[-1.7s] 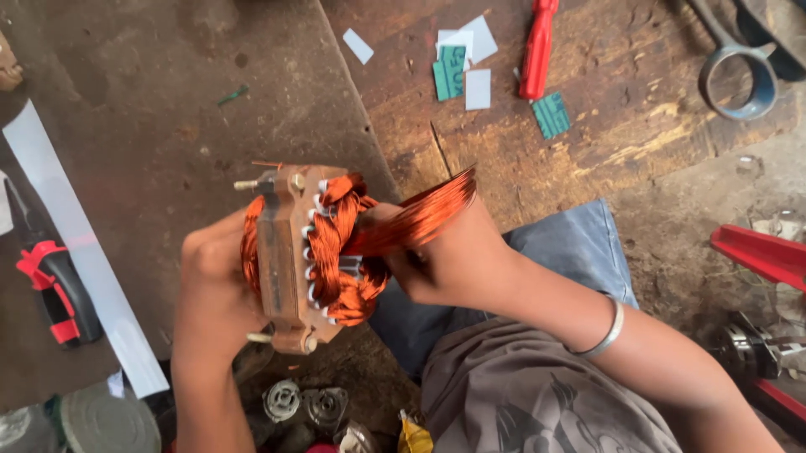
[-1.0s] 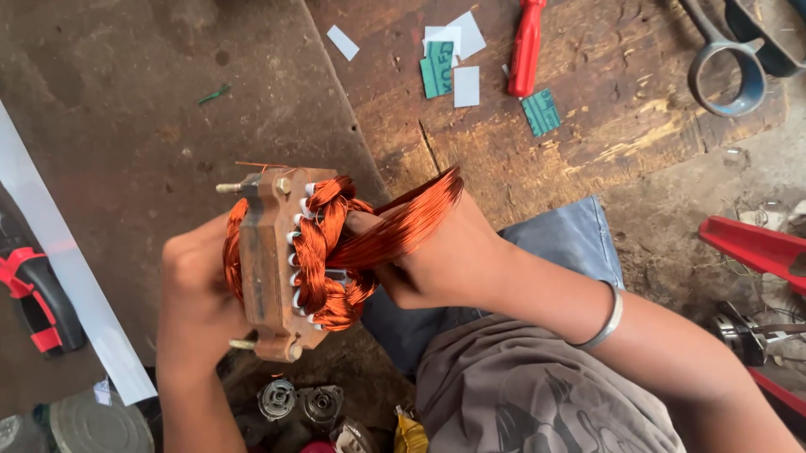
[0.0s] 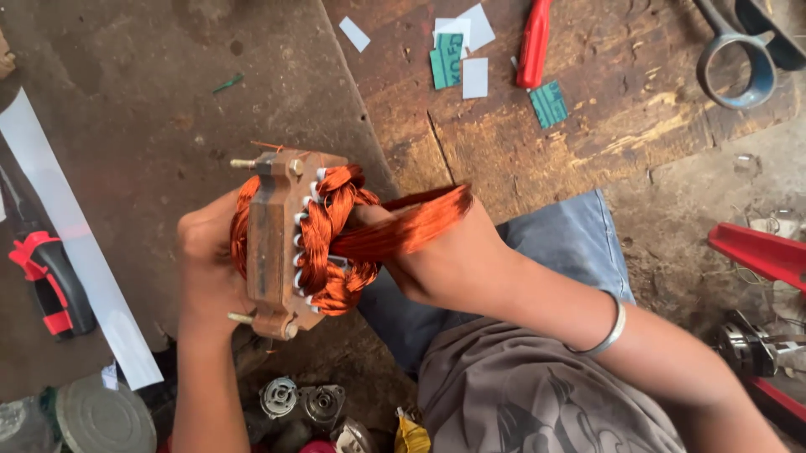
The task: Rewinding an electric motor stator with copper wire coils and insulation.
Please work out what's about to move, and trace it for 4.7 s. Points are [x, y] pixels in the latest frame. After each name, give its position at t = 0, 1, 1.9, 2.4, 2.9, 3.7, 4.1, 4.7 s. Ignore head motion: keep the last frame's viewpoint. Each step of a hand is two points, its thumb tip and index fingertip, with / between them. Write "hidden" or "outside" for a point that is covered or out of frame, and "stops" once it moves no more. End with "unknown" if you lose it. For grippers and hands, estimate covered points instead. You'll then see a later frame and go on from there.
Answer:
motor stator with copper windings: [296, 244] [301, 256] [315, 256] [300, 259] [298, 254] [300, 256] [292, 256] [302, 251]
loose copper wire coil: [411, 224] [413, 224] [427, 227] [410, 228] [402, 227] [399, 219] [388, 235] [402, 222]
left hand: [290, 237]/[282, 189] [292, 255]/[293, 217] [315, 242]/[306, 202] [292, 248]/[291, 218] [291, 232]/[294, 208] [302, 228]/[298, 208] [283, 217]/[289, 208] [300, 218]/[295, 185]
right hand: [391, 255]/[359, 209] [392, 260]/[369, 228] [400, 261]/[362, 224] [401, 260]/[373, 238] [387, 244]/[368, 211] [401, 254]/[351, 226] [413, 249]/[383, 204] [376, 235]/[368, 208]

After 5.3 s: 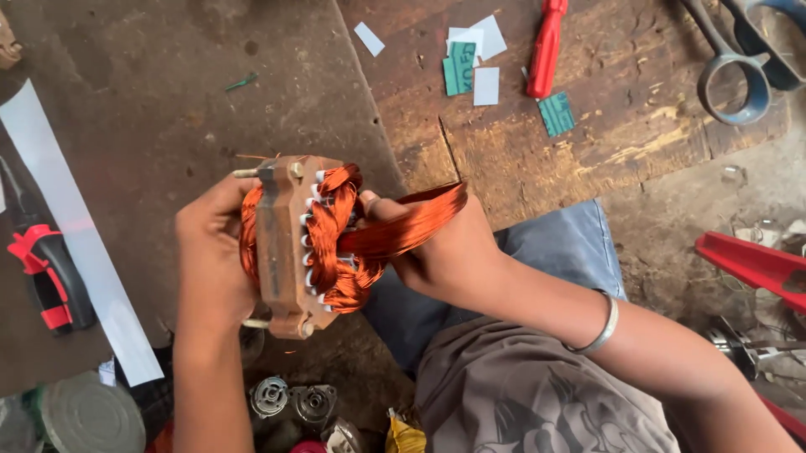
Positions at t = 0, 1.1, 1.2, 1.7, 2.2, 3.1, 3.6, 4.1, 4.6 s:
motor stator with copper windings: [302, 245] [310, 237] [316, 234] [322, 238] [322, 238] [322, 235] [323, 239] [310, 228] [302, 215]
loose copper wire coil: [409, 225] [413, 220] [413, 220] [413, 220] [413, 220] [415, 216] [416, 210] [415, 210] [352, 207]
white insulation paper piece: [486, 86] [486, 86] [486, 86] [499, 216] [460, 313] [368, 216] hidden hidden hidden
left hand: [278, 201]/[282, 185] [282, 191]/[289, 176] [297, 202]/[290, 178] [388, 328]/[374, 322] [453, 315]/[452, 298] [287, 223]/[281, 195] [283, 210]/[284, 196] [263, 205]/[271, 188] [305, 309]/[254, 239]
right hand: [387, 242]/[365, 201] [483, 237]/[457, 219] [513, 189]/[508, 150] [508, 240]/[508, 219] [496, 306]/[477, 300] [420, 249]/[380, 220] [400, 254]/[383, 238] [395, 255]/[384, 242] [398, 191]/[351, 148]

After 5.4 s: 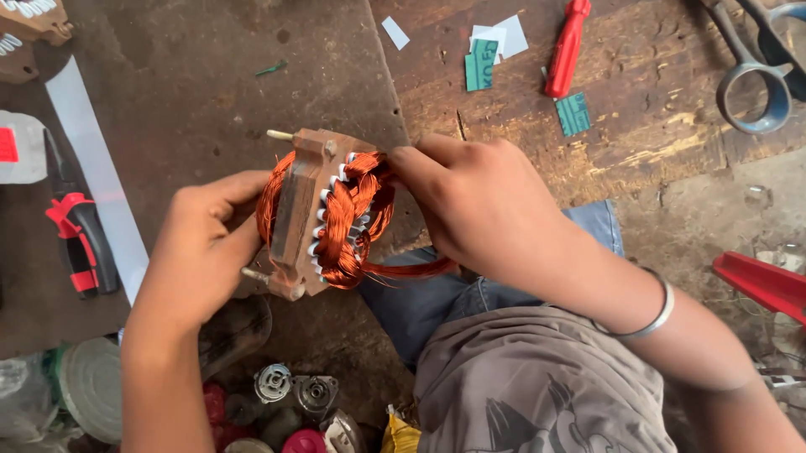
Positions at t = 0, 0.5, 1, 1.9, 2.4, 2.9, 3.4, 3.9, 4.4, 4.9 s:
motor stator with copper windings: [317, 214] [318, 217] [317, 215] [314, 225] [307, 232] [306, 235] stops
loose copper wire coil: [405, 267] [409, 271] [404, 274] [405, 285] [408, 282] [402, 282] [402, 281] stops
left hand: [263, 198]/[283, 171] [271, 217]/[292, 181] [286, 207]/[297, 182] [304, 229]/[317, 193] [299, 229]/[307, 200] [300, 244]/[301, 211] [300, 241]/[303, 207] [297, 239]/[299, 208] [297, 246]/[308, 209] [299, 245]/[307, 213]
right hand: [425, 200]/[407, 174] [417, 200]/[404, 180] [394, 224]/[385, 207] [381, 234]/[383, 220] [394, 233]/[387, 218] [385, 236]/[390, 221] [385, 239]/[382, 222] [379, 241]/[380, 214] [387, 238]/[386, 223] [380, 240]/[379, 215]

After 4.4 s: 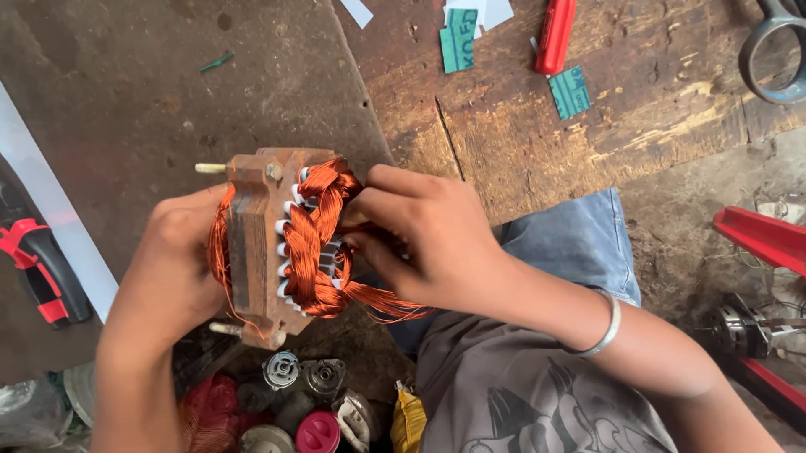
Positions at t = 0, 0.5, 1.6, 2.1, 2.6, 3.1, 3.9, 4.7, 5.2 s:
motor stator with copper windings: [277, 244] [275, 244] [278, 243] [284, 241] [278, 242] [284, 240] [287, 248] [279, 223] [291, 232]
loose copper wire coil: [382, 299] [377, 296] [375, 302] [378, 307] [375, 310] [373, 312] [378, 316] [408, 277] [408, 277]
white insulation paper piece: [497, 11] [497, 11] [497, 11] [497, 11] [497, 11] [497, 11] [497, 11] [497, 11] [524, 140]
left hand: [267, 255]/[272, 214] [270, 251]/[274, 216] [277, 223]/[285, 217] [281, 220]/[290, 206] [266, 241]/[281, 220] [279, 233]/[289, 220] [276, 233]/[285, 217] [265, 226]/[276, 194] [256, 332]/[245, 322]
right hand: [360, 245]/[356, 229] [350, 250]/[346, 223] [364, 250]/[365, 233] [375, 259]/[372, 240] [387, 283]/[366, 243] [392, 283]/[361, 239] [396, 284]/[361, 238] [510, 95]/[500, 35] [517, 202]/[540, 134]

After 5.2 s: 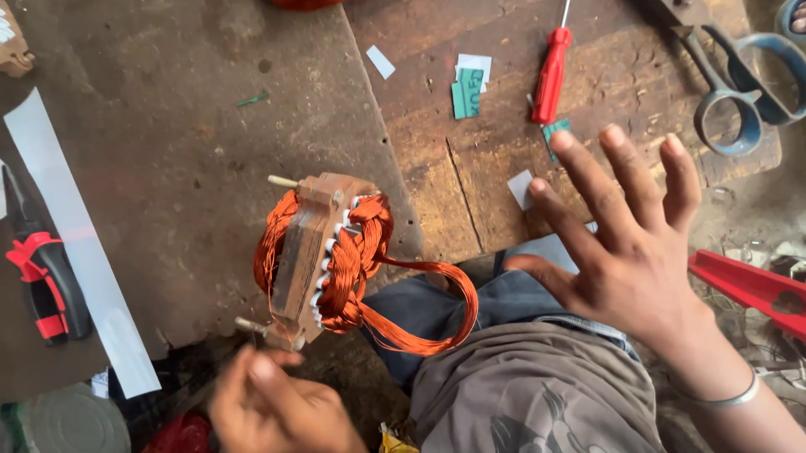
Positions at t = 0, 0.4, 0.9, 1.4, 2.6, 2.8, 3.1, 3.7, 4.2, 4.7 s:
white insulation paper piece: [523, 190] [500, 382] [475, 376] hidden hidden [422, 301] [434, 399] [442, 404] [426, 388] hidden
left hand: [262, 361]/[251, 351] [478, 371]/[474, 359] [465, 386]/[458, 371] [216, 256]/[220, 243] [311, 264]/[322, 234] [226, 323]/[225, 311] [432, 400]/[420, 394] [428, 408]/[421, 392] [404, 427]/[373, 397] [299, 263]/[318, 230]
right hand: [516, 244]/[536, 185] [515, 369]/[511, 354] [479, 403]/[477, 360] [383, 281]/[387, 268] [421, 274]/[393, 250] [458, 287]/[455, 279] [454, 401]/[461, 380] [466, 415]/[443, 381] [438, 408]/[443, 375] [395, 280]/[388, 271]

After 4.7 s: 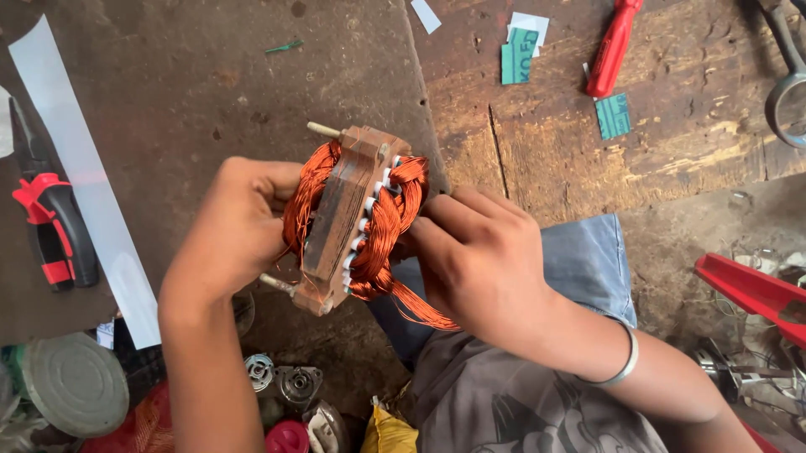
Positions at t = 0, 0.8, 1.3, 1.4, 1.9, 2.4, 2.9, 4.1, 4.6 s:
motor stator with copper windings: [351, 219] [355, 208] [357, 213] [357, 209] [345, 205] [325, 213] [351, 220] [348, 220] [343, 217]
loose copper wire coil: [423, 311] [423, 311] [426, 304] [431, 288] [440, 283] [460, 264] [465, 220] [466, 221] [473, 221]
left hand: [321, 222]/[345, 190] [329, 209]/[351, 178] [317, 227]/[344, 193] [313, 230]/[332, 198] [256, 171]/[285, 160] [362, 167]/[273, 84] [251, 290]/[220, 220] [339, 141]/[375, 118] [359, 161]/[376, 136]
right hand: [425, 249]/[421, 238] [422, 244]/[416, 233] [439, 253]/[432, 232] [456, 259]/[440, 231] [494, 248]/[463, 233] [529, 246]/[493, 220] [511, 230]/[511, 220] [506, 230]/[505, 219] [492, 247]/[513, 256]

